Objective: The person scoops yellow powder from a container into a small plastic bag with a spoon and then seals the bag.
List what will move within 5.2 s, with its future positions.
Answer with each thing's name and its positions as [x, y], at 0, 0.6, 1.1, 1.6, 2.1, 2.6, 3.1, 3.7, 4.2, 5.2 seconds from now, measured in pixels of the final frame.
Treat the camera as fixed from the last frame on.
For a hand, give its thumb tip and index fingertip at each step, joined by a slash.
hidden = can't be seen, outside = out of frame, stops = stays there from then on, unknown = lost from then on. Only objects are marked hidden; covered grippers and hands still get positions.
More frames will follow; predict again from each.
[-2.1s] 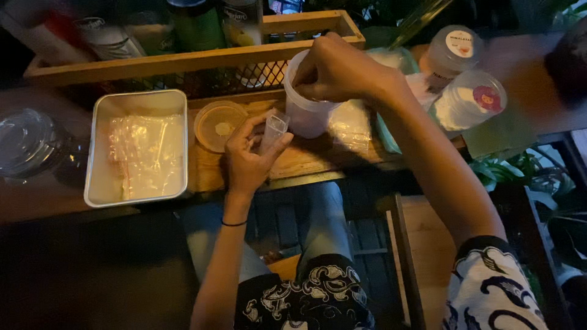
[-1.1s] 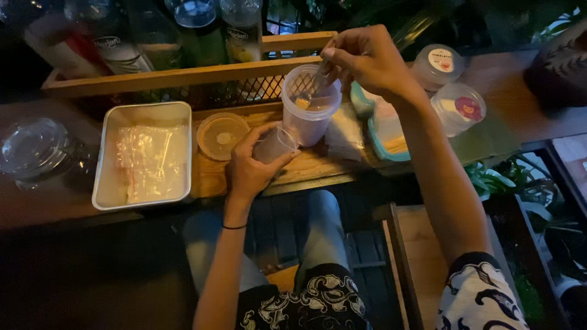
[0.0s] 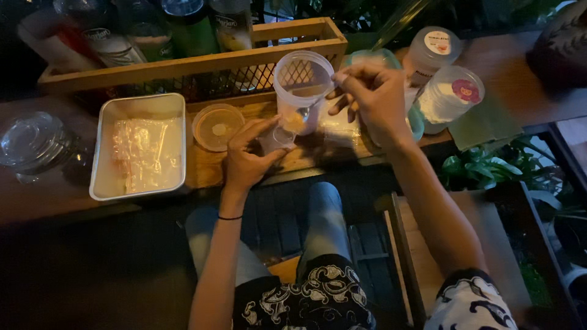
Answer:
small clear zip bag: [277, 138] [276, 143] [275, 145] [274, 142] [272, 141] [271, 134] [265, 129] [268, 128] [268, 131] [279, 145]
small metal spoon: [316, 104] [308, 121] [295, 125] [289, 130] [285, 136] [317, 72] hidden hidden [291, 76] [333, 91]
left hand: [292, 148]/[280, 118] [295, 154]/[283, 121] [295, 155]/[285, 122] [293, 151]/[283, 121] [291, 149]/[283, 123] [286, 138]/[274, 118] [281, 131]/[268, 120] [283, 134]/[270, 118] [285, 137]/[271, 117] [293, 153]/[288, 124]
right hand: [335, 77]/[334, 85] [325, 102]/[322, 99] [305, 114]/[303, 110] [295, 130]/[289, 124] [293, 146]/[288, 144] [337, 63]/[332, 57] [290, 78]/[305, 90] [292, 83]/[306, 83] [295, 57]/[292, 54] [361, 65]/[355, 69]

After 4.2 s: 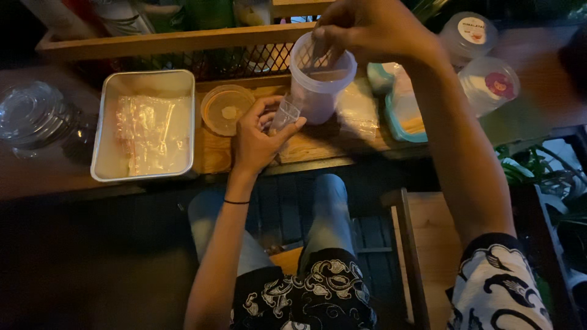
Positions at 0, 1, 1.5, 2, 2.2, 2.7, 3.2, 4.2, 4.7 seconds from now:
small clear zip bag: [284, 117] [294, 132] [297, 132] [295, 133] [296, 135] [298, 132] [298, 134] [287, 126] [279, 117]
small metal spoon: [315, 57] [361, 76] [340, 114] [322, 118] [318, 119] [313, 122] [313, 126] [364, 67] [315, 66]
left hand: [302, 124]/[287, 102] [309, 142]/[306, 111] [314, 148]/[307, 113] [315, 148]/[310, 113] [314, 148]/[307, 112] [311, 143]/[305, 111] [311, 146]/[301, 108] [309, 136]/[289, 106] [299, 125]/[282, 100]
right hand: [321, 36]/[316, 32] [396, 49]/[388, 53] [365, 96]/[361, 98] [338, 106]/[333, 105] [328, 110]/[324, 107] [324, 115]/[318, 109] [323, 126]/[316, 123] [414, 60]/[402, 54] [317, 52]/[311, 43]

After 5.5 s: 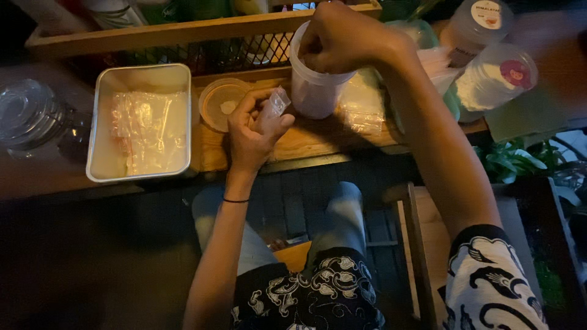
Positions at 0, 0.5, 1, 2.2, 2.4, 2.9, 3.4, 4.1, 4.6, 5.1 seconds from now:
small clear zip bag: [273, 108] [276, 111] [289, 118] [302, 130] [302, 131] [299, 132] [298, 132] [293, 125] [274, 121] [275, 113]
small metal spoon: [319, 46] [320, 38] [349, 25] [327, 106] [326, 107] [322, 120] [317, 123] [322, 118] [336, 41] hidden
left hand: [291, 118]/[279, 94] [298, 115]/[285, 94] [307, 128]/[293, 95] [326, 147]/[314, 103] [327, 150]/[314, 105] [325, 148]/[314, 108] [328, 145]/[312, 107] [322, 136]/[297, 101] [270, 110]/[287, 100] [277, 107]/[286, 98]
right hand: [312, 57]/[308, 63] [326, 20]/[321, 23] outside/[375, 3] [343, 94]/[340, 88] [341, 97]/[337, 90] [335, 113]/[328, 106] [326, 130]/[317, 125] [338, 117]/[335, 111] [344, 16]/[343, 9] [319, 54]/[333, 63]

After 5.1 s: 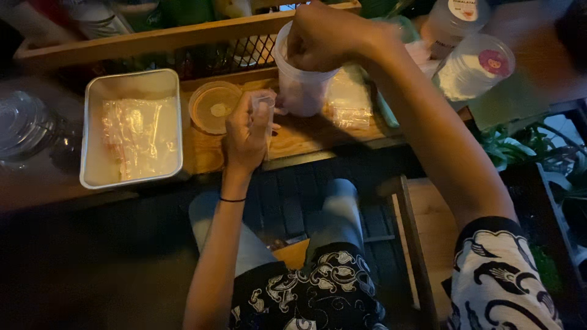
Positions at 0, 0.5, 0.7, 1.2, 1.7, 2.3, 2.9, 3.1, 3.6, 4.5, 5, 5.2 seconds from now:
small clear zip bag: [263, 112] [264, 110] [265, 109] [274, 113] [281, 119] [287, 127] [287, 127] [286, 127] [287, 125] [279, 130] [226, 162] [226, 160]
small metal spoon: hidden hidden hidden [314, 29] [352, 38] [336, 99] [319, 109] [316, 116] [310, 125] [310, 127] [244, 113] [229, 112]
left hand: [264, 105]/[273, 97] [269, 109]/[272, 99] [272, 110]/[273, 98] [296, 119]/[272, 92] [306, 127]/[283, 96] [315, 137]/[296, 104] [313, 136]/[295, 105] [315, 135]/[296, 105] [312, 134]/[294, 104] [303, 131]/[277, 104] [179, 152]/[226, 123] [180, 156]/[218, 127]
right hand: [303, 53]/[317, 61] [298, 55]/[297, 56] [293, 39]/[290, 36] outside/[326, 12] [384, 14]/[377, 14] [360, 80]/[354, 76] [332, 99]/[327, 93] [325, 108]/[321, 99] [317, 121]/[310, 111] [329, 128]/[323, 118] [256, 116]/[251, 105] [243, 128]/[238, 114]

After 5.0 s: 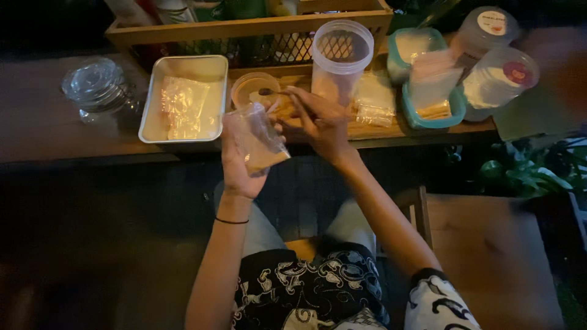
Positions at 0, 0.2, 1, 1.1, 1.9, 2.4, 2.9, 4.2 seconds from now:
small clear zip bag: [258, 138] [258, 136] [298, 110] [301, 106] [316, 111] [316, 125] [317, 132] [450, 88]
small metal spoon: [280, 93] [267, 95] [262, 101] stops
left hand: [222, 122]/[263, 104] [221, 125]/[255, 107] [270, 100]/[285, 87] [295, 95]/[306, 98] [303, 112]/[297, 99] [302, 111]/[304, 115] [313, 116]/[311, 116] [423, 113]/[427, 105]
right hand: [290, 98]/[287, 87] [276, 111]/[274, 98] [311, 120]/[309, 113] [316, 116]/[315, 112] [321, 109]/[321, 100] [317, 112]/[318, 111] [318, 113]/[318, 113] [482, 90]/[477, 90]

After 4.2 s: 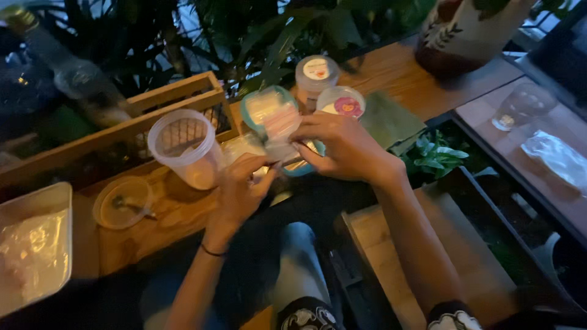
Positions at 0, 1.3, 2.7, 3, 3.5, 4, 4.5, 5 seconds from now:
small clear zip bag: hidden hidden [149, 205] [145, 211] [144, 219] [143, 210] [147, 210] [148, 200]
left hand: [278, 169]/[277, 162] [276, 176]/[278, 167] [161, 216]/[154, 217] [168, 217]/[161, 219] [163, 220]/[160, 219] [167, 218]/[161, 217] [169, 217]/[163, 216] [170, 219]/[165, 214]
right hand: [295, 146]/[293, 146] [315, 134]/[304, 109] [159, 225]/[156, 213] [159, 226]/[151, 214] [161, 228]/[151, 212] [161, 229]/[151, 208] [163, 231]/[150, 212] [166, 222]/[149, 202]

